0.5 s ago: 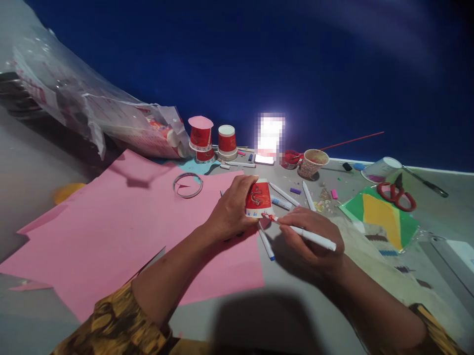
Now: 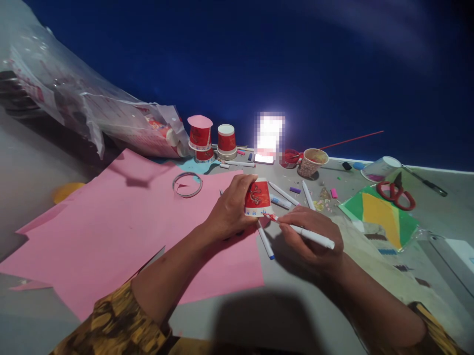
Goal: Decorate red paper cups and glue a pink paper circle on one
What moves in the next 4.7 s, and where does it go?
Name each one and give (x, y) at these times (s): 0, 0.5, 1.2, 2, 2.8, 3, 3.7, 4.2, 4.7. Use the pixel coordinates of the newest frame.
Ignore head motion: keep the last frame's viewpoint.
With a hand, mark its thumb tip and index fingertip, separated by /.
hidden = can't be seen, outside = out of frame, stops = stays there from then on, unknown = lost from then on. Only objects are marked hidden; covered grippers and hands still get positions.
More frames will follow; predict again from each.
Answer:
red paper cup with white rim: (258, 197) (257, 195) (256, 194) (253, 188) (244, 181) (244, 182) (240, 180) (252, 194) (255, 197)
white marker with red tip: (301, 231) (316, 221) (325, 227) (305, 213) (273, 216) (277, 228) stops
white marker with blue end: (264, 239) (264, 239) (264, 239) (264, 239) (264, 239) (262, 232) (278, 204) (300, 230) (292, 230)
left hand: (263, 215)/(261, 179) (262, 213)/(257, 177) (257, 213)/(254, 177) (253, 206)/(250, 168) (255, 196)/(240, 162) (246, 197)/(242, 162) (240, 196)/(237, 161) (249, 206)/(258, 173) (255, 211)/(261, 177)
right hand: (285, 224)/(278, 227) (295, 214)/(290, 214) (296, 218)/(292, 218) (289, 210)/(283, 207) (274, 222)/(265, 221) (263, 239)/(265, 236) (279, 227)/(263, 211) (289, 224)/(284, 221) (285, 224)/(280, 224)

